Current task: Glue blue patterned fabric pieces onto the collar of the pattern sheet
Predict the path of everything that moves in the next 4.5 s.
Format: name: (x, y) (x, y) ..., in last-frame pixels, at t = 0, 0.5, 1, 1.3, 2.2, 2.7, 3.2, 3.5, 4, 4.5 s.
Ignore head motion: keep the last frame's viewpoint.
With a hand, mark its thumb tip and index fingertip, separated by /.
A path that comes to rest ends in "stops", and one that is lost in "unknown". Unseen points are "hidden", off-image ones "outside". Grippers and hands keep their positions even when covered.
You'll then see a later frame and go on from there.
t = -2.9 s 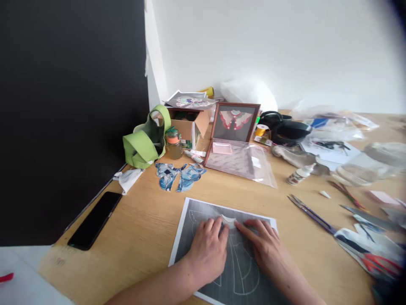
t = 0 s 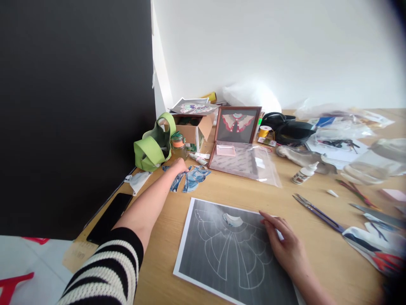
curved blue patterned fabric piece: hidden hidden (190, 165) (218, 185) (234, 233) (235, 231) (235, 229) stops
right hand: (267, 224)/(259, 214) (267, 225)/(258, 215) (266, 225)/(257, 215) (266, 224)/(262, 214) (247, 232)/(244, 235) (257, 239)/(244, 231) (255, 240)/(243, 233) (254, 239)/(242, 232) stops

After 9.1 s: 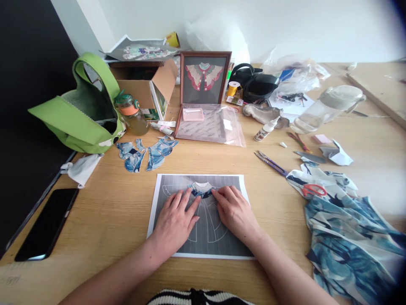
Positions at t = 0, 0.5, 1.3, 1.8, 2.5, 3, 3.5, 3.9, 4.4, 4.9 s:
right hand: (220, 200)/(211, 192) (221, 200)/(212, 192) (221, 200)/(212, 191) (221, 200)/(211, 192) (221, 200)/(211, 192) (221, 200)/(211, 191) (221, 200)/(211, 191) (221, 200)/(211, 192) (222, 199)/(211, 191) (208, 203)/(205, 189)

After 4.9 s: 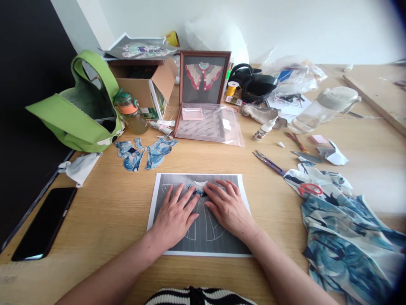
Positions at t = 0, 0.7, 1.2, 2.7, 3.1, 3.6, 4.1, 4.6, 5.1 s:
small white crescent fabric piece: (200, 184) (200, 184) (200, 184) (207, 173) (209, 164) stops
right hand: (207, 202)/(204, 189) (208, 201)/(204, 188) (212, 196)/(206, 186) (210, 173)/(208, 174) (216, 167)/(213, 166) (218, 199)/(203, 191) (211, 197)/(205, 188) (200, 211)/(200, 190) (200, 213)/(201, 195)

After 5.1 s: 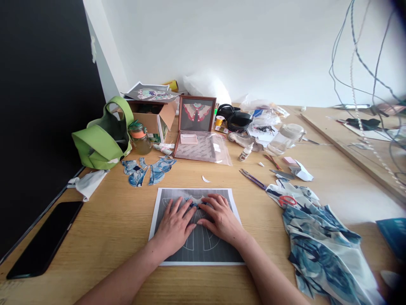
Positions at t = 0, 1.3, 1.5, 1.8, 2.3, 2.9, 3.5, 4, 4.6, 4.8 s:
small white crescent fabric piece: (205, 180) (205, 180) (205, 180) (205, 180) (205, 178) (187, 170) (154, 157) stops
right hand: (198, 222)/(198, 206) (198, 220)/(195, 203) (199, 218)/(196, 201) (208, 201)/(207, 198) (208, 180)/(209, 182) (190, 172)/(190, 172) (157, 153)/(157, 154) (210, 198)/(203, 197) (199, 220)/(196, 200) (197, 223)/(194, 202)

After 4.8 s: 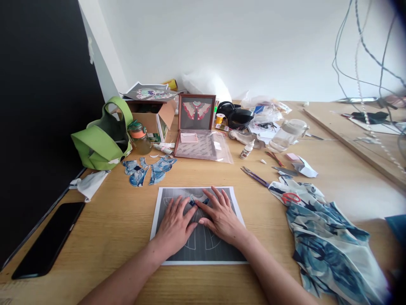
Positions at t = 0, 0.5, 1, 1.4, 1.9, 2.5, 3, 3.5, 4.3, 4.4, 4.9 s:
right hand: (199, 222)/(195, 201) (204, 214)/(202, 199) (210, 208)/(207, 203) (211, 208)/(207, 202) stops

